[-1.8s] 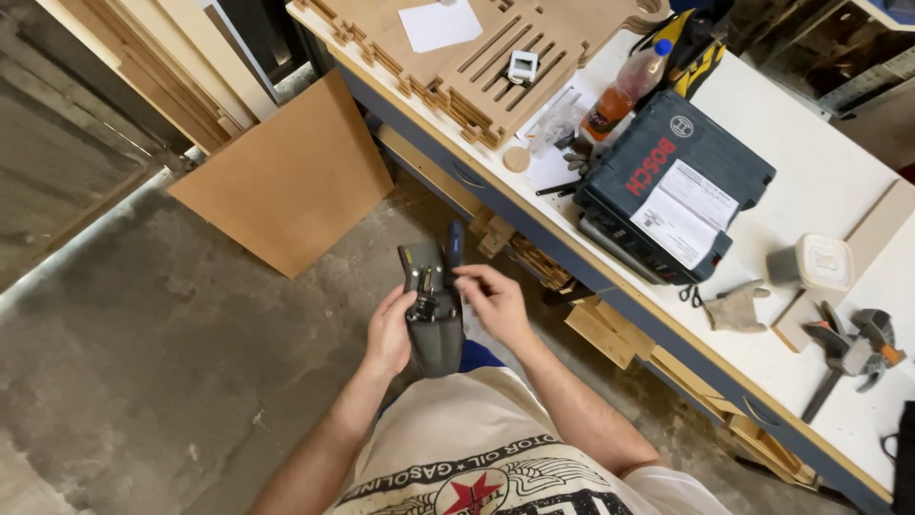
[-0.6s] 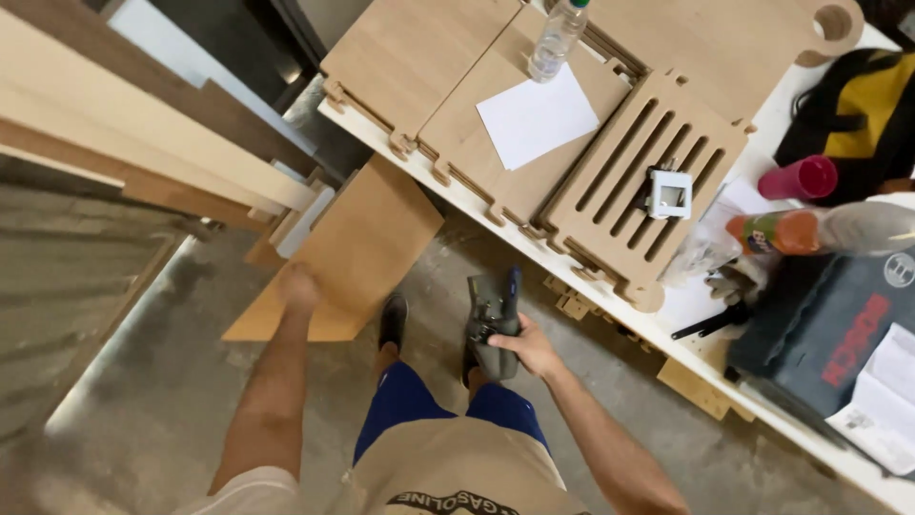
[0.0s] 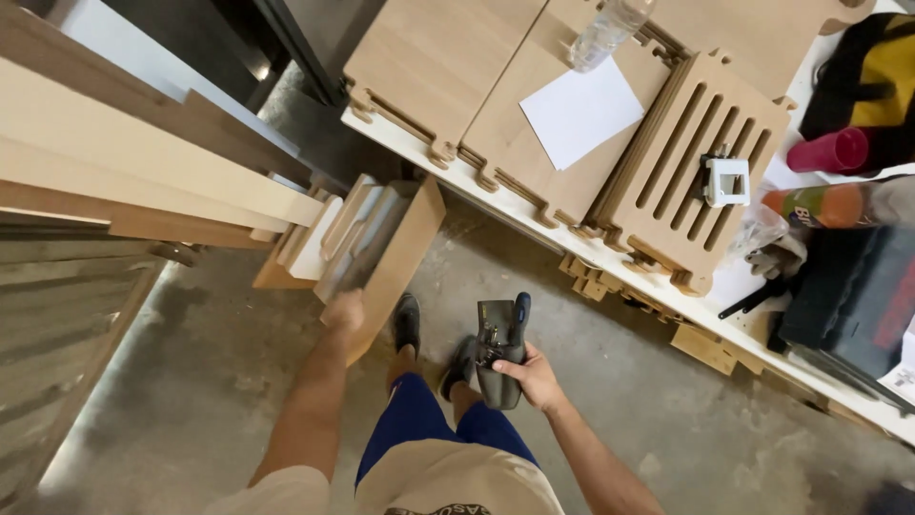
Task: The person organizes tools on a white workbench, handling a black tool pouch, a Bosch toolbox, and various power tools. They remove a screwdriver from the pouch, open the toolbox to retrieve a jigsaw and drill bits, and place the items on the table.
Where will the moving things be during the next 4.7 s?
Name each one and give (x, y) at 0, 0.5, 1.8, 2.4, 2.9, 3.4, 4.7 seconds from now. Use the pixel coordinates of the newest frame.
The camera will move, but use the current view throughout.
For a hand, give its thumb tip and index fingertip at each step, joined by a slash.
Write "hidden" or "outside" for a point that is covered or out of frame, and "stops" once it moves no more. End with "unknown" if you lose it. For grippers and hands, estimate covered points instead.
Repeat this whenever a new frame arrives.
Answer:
black tool pouch with screwdriver: (500, 352) (517, 390) (345, 485) (351, 493) (371, 488) (422, 482) (650, 420)
thin brown board: (392, 269) (356, 355) (237, 348) (221, 286) (219, 277) (225, 284) (225, 284)
wide drawer with blue front: (593, 252) (593, 252) (593, 252) (593, 252) (593, 252) (593, 252) (552, 263)
left hand: (363, 299)/(358, 298) (326, 418)/(324, 409) (174, 351)/(179, 353) (204, 294)/(210, 292) (194, 278)/(200, 285) (283, 313)/(280, 307) (573, 298)/(572, 280)
right hand: (485, 367)/(497, 345) (501, 409)/(509, 380) (330, 501)/(348, 477) (334, 509)/(354, 490) (354, 502)/(372, 483) (395, 493)/(420, 476) (632, 429)/(641, 421)

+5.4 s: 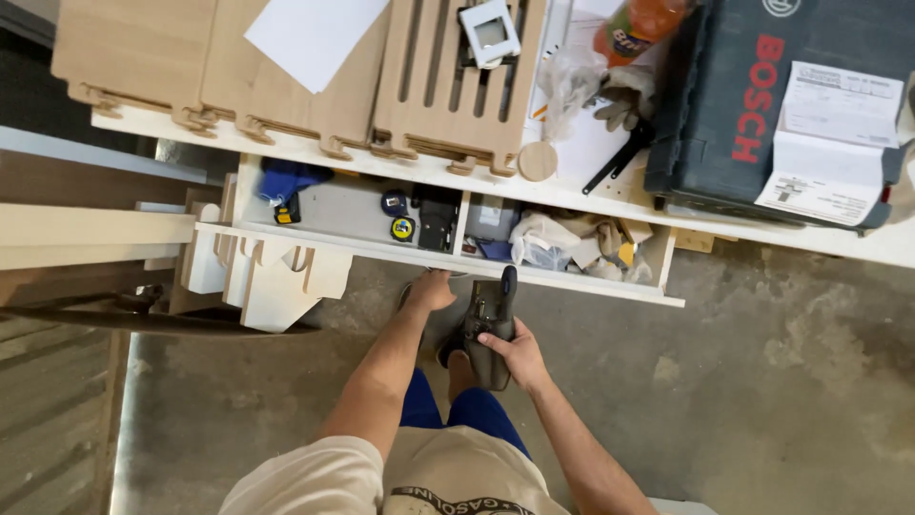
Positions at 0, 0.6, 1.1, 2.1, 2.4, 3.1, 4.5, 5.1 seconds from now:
black tool pouch with screwdriver: (489, 332) (429, 270) (430, 227) (442, 229) stops
gray work glove: (895, 192) (895, 192) (895, 192) (895, 192) (895, 192) (895, 192) outside outside
printed white paper slip: (831, 143) (831, 143) (831, 143) (831, 143) (831, 143) (831, 143) (831, 143) (862, 142)
left hand: (456, 294)/(448, 275) (431, 274)/(413, 270) (436, 233)/(417, 215) (653, 423)/(638, 417) outside/(882, 504) (913, 279)/(891, 262) outside (837, 130)/(821, 113)
right hand: (470, 338)/(486, 325) (408, 308)/(430, 288) (477, 351)/(491, 350) (681, 424)/(671, 413) (901, 510)/(847, 463) outside outside outside

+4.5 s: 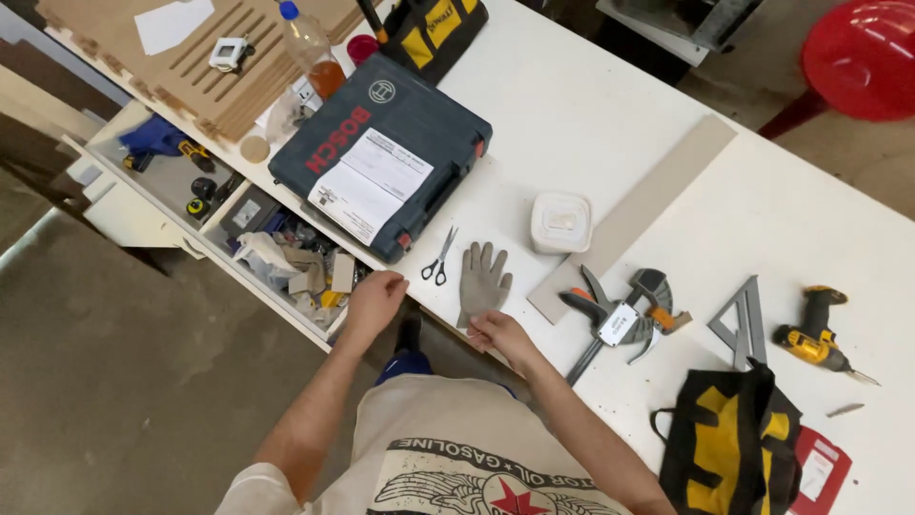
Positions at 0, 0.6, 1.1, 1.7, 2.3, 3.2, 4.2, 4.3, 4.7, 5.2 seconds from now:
gray work glove: (483, 283) (464, 271) stops
printed white paper slip: (370, 185) (384, 189) (558, 160) (551, 142) stops
dark blue Bosch tool case: (380, 154) (380, 154) (380, 154) (378, 156) (377, 157) (397, 181) (424, 189) stops
left hand: (405, 283)/(401, 279) (361, 169)/(358, 156) (382, 187)/(384, 179) (305, 150)/(281, 149) (305, 144)/(285, 137) (323, 147)/(306, 135) (374, 106)/(355, 97) (386, 106)/(368, 93) (343, 147)/(338, 147) (335, 201)/(323, 202)
right hand: (471, 319)/(470, 325) (413, 187)/(421, 201) (583, 175)/(583, 180) (435, 166)/(463, 187) (436, 147)/(457, 177) (445, 188)/(484, 227) (468, 255)/(489, 266) (464, 255)/(486, 265) (481, 302)/(485, 280) (447, 269)/(443, 276)

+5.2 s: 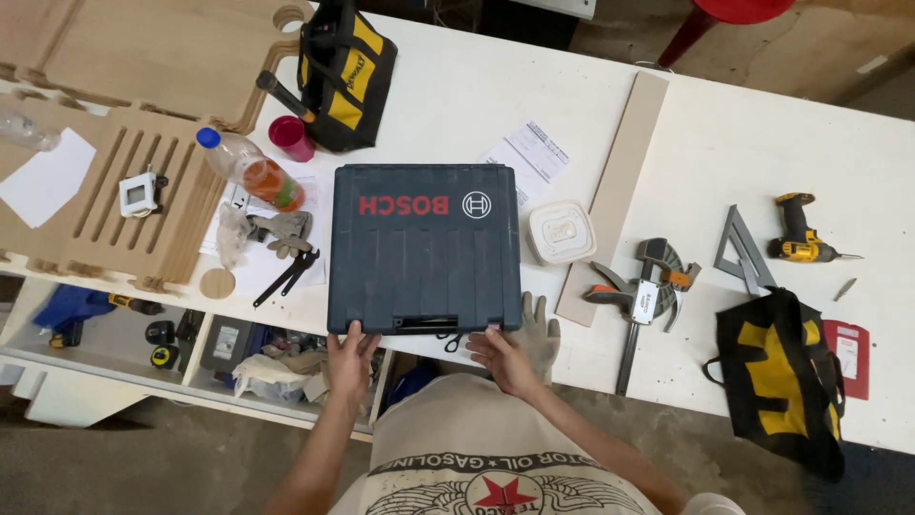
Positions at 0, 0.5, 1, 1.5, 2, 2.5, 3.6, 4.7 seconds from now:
yellow and black right-angle drill: hidden hidden hidden hidden (413, 296) (413, 296) (423, 290) (612, 290)
left hand: (358, 318)/(337, 317) (359, 321)/(339, 319) (359, 327)/(341, 319) (349, 351)/(317, 319) (317, 288)/(284, 260) (271, 109)/(276, 93) (290, 86)/(290, 90) (286, 98)/(290, 95)
right hand: (487, 327)/(481, 332) (492, 324)/(484, 330) (491, 326)/(482, 331) (496, 345)/(525, 313) (529, 297)/(547, 264) (493, 318)/(497, 298) (450, 314)/(449, 277) (587, 305)/(616, 313)

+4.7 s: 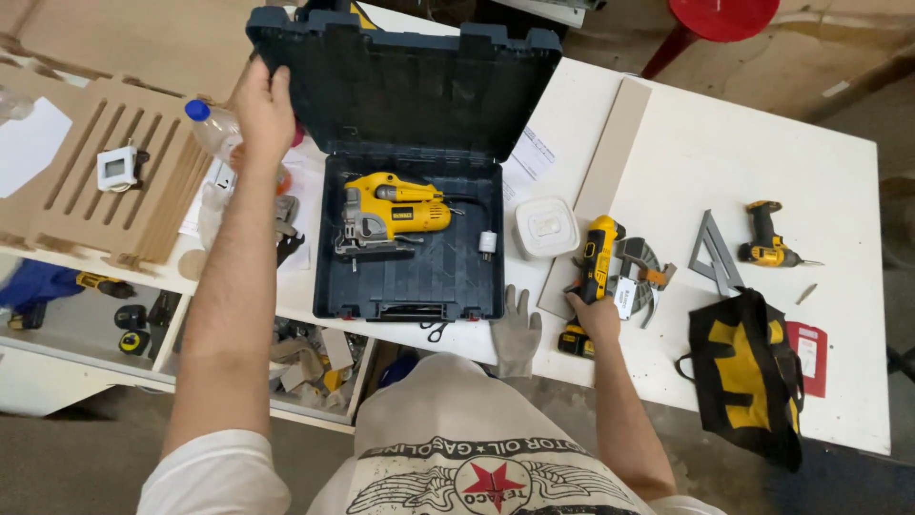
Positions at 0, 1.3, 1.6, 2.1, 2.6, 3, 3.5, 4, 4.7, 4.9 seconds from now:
dark blue Bosch tool case: (410, 222) (407, 214) (406, 215) (401, 217) (411, 212) (417, 210) (424, 212) (414, 213) (394, 209) (390, 207)
small yellow pointed tool: (409, 192) (548, 221) (546, 230) stops
yellow DeWalt jigsaw: (389, 216) (389, 216) (384, 210) (377, 213) (549, 225) (637, 156) (619, 163) (615, 175) stops
bunch of long drill bits: hidden hidden hidden hidden (404, 188) (404, 188) (404, 188) (404, 188) (387, 185) (385, 191)
left hand: (281, 67)/(284, 65) (278, 61)/(280, 58) (279, 74)/(278, 87) (282, 73)/(279, 60) (278, 76)/(278, 93) (272, 90)/(274, 106) (280, 84)/(284, 78) (281, 74)/(285, 86) (279, 64)/(280, 58) (279, 66)/(278, 57)
right hand: (568, 295)/(595, 304) (545, 234)/(559, 225) (434, 234)/(420, 208) (408, 236)/(395, 200) (553, 269)/(569, 248) (622, 189)/(643, 182) (609, 192)/(632, 185) (581, 191)/(589, 178) (411, 202)/(403, 176) (408, 203)/(406, 194)

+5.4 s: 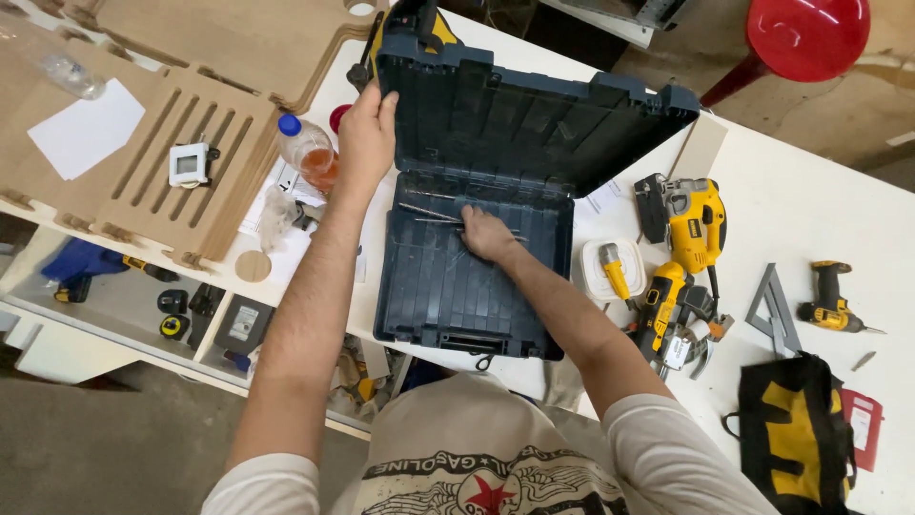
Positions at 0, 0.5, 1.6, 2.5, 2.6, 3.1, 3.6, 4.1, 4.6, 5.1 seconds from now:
dark blue Bosch tool case: (478, 246) (481, 241) (483, 255) (481, 279) (478, 276) (474, 273) (475, 267) (476, 279) (473, 271) (478, 286)
bunch of long drill bits: (452, 219) (452, 205) (594, 307) (579, 409) (568, 408) (536, 406) (540, 398) (564, 364) (555, 355) (582, 409)
left hand: (393, 96)/(392, 89) (398, 98)/(392, 80) (386, 132)/(385, 130) (367, 341)/(343, 332) (395, 346)/(364, 344) (400, 337)/(397, 341) (410, 363)/(396, 351) (400, 355)/(402, 307) (398, 346)/(399, 304) (440, 366)/(434, 332)
right hand: (462, 233)/(465, 222) (454, 209)/(450, 198) (585, 300)/(587, 294) (560, 372)/(562, 392) (551, 365)/(553, 386) (546, 365)/(524, 373) (532, 369)/(536, 374) (529, 368)/(562, 335) (532, 361)/(557, 334) (567, 384)/(558, 375)

